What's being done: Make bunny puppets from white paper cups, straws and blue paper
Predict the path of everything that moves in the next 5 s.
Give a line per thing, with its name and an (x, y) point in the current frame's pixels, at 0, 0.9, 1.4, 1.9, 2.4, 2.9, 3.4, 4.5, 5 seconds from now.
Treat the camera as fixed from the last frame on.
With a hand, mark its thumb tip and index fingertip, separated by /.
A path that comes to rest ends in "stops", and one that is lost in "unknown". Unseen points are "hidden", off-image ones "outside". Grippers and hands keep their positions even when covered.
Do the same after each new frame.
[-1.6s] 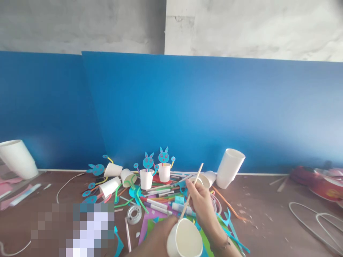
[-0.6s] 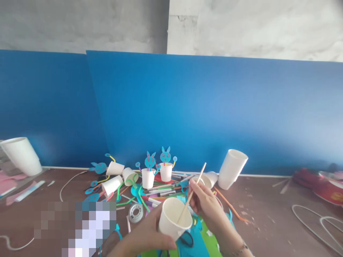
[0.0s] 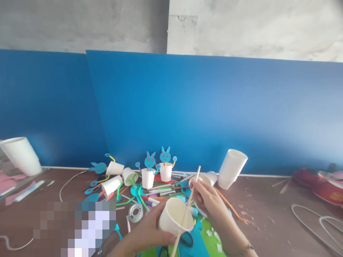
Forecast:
white paper cup: (176, 218) (145, 186) (167, 202) (168, 203) (168, 203) (166, 202) (167, 205) (176, 218) (176, 221)
wooden stick: (186, 210) (193, 169) (170, 192) (172, 191) (169, 190) (164, 193) (159, 201) (173, 179) (172, 181)
left hand: (176, 244)/(178, 204) (153, 186)/(146, 178) (175, 212)/(171, 194) (176, 218)/(173, 196) (174, 217)/(170, 196) (173, 214)/(168, 195) (175, 215)/(167, 195) (176, 238)/(176, 205) (179, 241)/(177, 205)
right hand: (190, 179)/(188, 191) (201, 191)/(205, 194) (172, 210)/(172, 209) (175, 212)/(172, 216) (175, 212)/(174, 214) (174, 210)/(174, 212) (175, 217)/(173, 214) (178, 208)/(177, 204) (180, 210)/(179, 206)

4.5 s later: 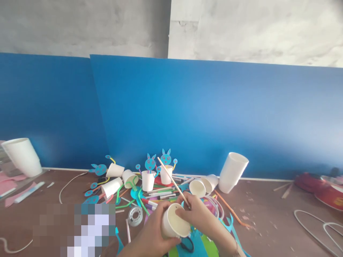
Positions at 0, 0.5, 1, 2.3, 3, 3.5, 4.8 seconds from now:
white paper cup: (176, 222) (177, 225) (176, 222) (175, 220) (162, 203) (161, 201) (169, 211)
wooden stick: (174, 182) (172, 184) (169, 184) (166, 188) hidden hidden (169, 200)
left hand: (177, 242)/(176, 208) (179, 246)/(177, 209) (176, 242)/(175, 206) (173, 236)/(174, 204) (166, 212)/(159, 194) (164, 208)/(156, 193) (169, 219)/(163, 200)

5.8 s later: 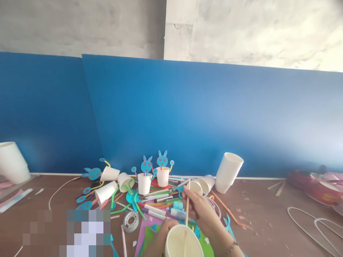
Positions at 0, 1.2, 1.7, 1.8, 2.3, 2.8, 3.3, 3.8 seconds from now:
white paper cup: (183, 243) (171, 222) (155, 204) (143, 195) (162, 209) (157, 205) (145, 195) (139, 193)
wooden stick: (187, 216) (171, 225) (168, 213) (188, 211) (168, 180) (172, 176) (175, 209) (175, 209)
left hand: (180, 237)/(182, 228) (176, 251)/(172, 207) (162, 208)/(153, 193) (154, 198)/(141, 189) (171, 217)/(160, 198) (167, 212)/(155, 195) (146, 192)/(148, 191) (135, 187)/(141, 186)
right hand: (184, 184)/(185, 197) (177, 189)/(179, 206) (179, 225)/(190, 243) (204, 224)/(217, 234) (159, 228)/(164, 208) (183, 193)/(184, 203) (181, 245)/(166, 227) (174, 232)/(158, 210)

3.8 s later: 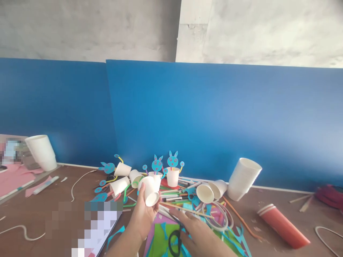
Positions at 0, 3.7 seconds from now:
wooden stick: (183, 209) (176, 208)
left hand: (147, 184)/(152, 184) (164, 198)/(153, 183)
right hand: (183, 233)/(168, 209) (193, 216)/(187, 218)

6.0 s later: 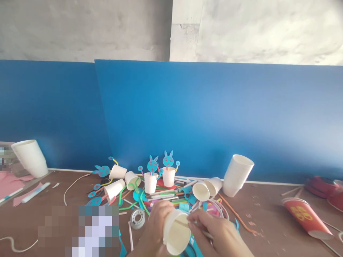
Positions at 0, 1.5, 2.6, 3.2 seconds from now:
white paper cup: (176, 231) (165, 194) (158, 190) (158, 190)
wooden stick: hidden (179, 177) hidden (183, 216)
left hand: (176, 230)/(173, 208) (161, 187)/(170, 187) (154, 185)/(157, 180) (154, 186)/(157, 180)

